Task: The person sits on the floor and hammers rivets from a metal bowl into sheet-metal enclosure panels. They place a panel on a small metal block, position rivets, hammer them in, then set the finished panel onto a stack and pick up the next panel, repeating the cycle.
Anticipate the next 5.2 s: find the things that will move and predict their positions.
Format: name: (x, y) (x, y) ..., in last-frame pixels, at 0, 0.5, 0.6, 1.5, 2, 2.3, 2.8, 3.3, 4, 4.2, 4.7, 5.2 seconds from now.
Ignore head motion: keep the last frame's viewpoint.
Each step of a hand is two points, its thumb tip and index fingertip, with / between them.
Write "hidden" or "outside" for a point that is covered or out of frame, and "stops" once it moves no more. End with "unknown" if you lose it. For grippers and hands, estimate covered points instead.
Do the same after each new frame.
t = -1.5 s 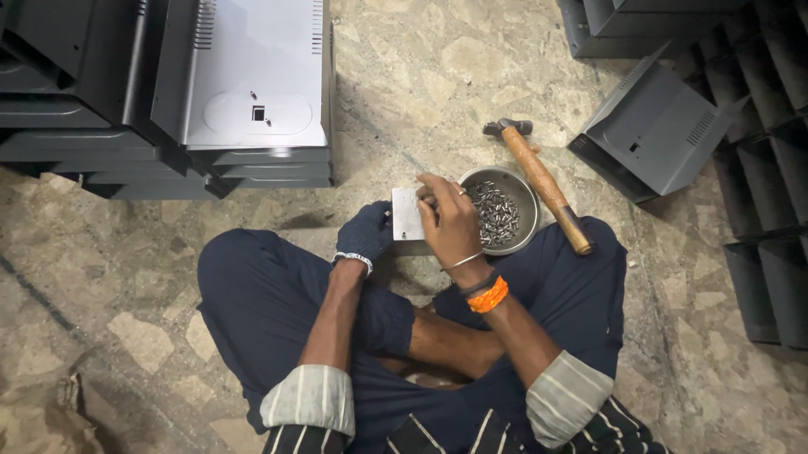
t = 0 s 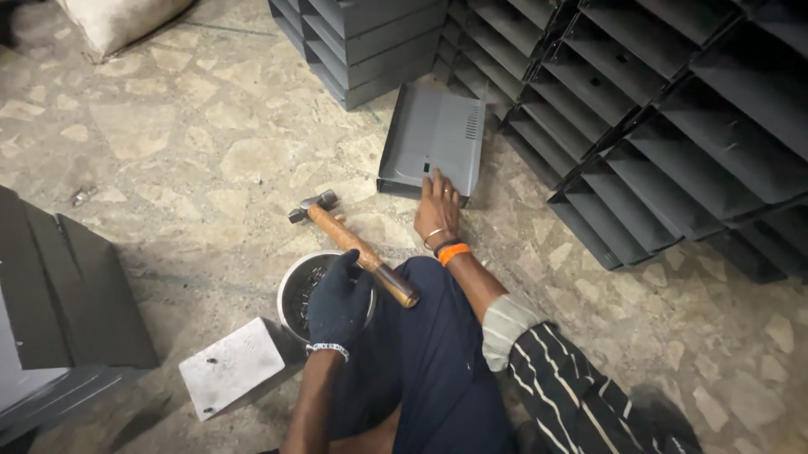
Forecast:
gray vented sheet-metal panel: (433, 140) (435, 142) (434, 144) (75, 288) (54, 364) (89, 399) (93, 407) (94, 401) (101, 398) (108, 397) (97, 402) (107, 394)
left hand: (369, 275)/(354, 254) (374, 278)/(361, 255) (375, 278)/(363, 256) (186, 313)/(170, 285) (49, 368)/(93, 332) (111, 396)/(135, 369) (123, 416)/(132, 372) (124, 411)/(135, 372) (131, 406)/(132, 369) (135, 403)/(143, 368) (127, 409)/(134, 370) (134, 402)/(138, 369)
right hand: (421, 209)/(427, 176) (427, 190)/(427, 183) (428, 199)/(425, 188) (326, 283)/(307, 280) (280, 323)/(270, 292) (254, 399)/(264, 336) (255, 417)/(263, 345) (252, 416)/(264, 343) (259, 410)/(268, 342) (256, 409)/(266, 341) (257, 405)/(267, 339) (258, 401)/(266, 338)

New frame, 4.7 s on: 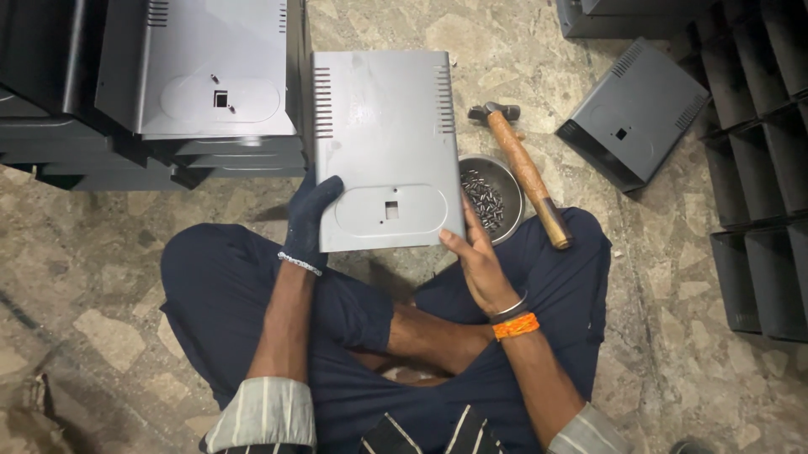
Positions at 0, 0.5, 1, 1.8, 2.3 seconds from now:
right hand: (442, 235)/(454, 191) (443, 233)/(453, 191) (445, 230)/(454, 190) (512, 159)/(522, 139) (504, 176)/(513, 175)

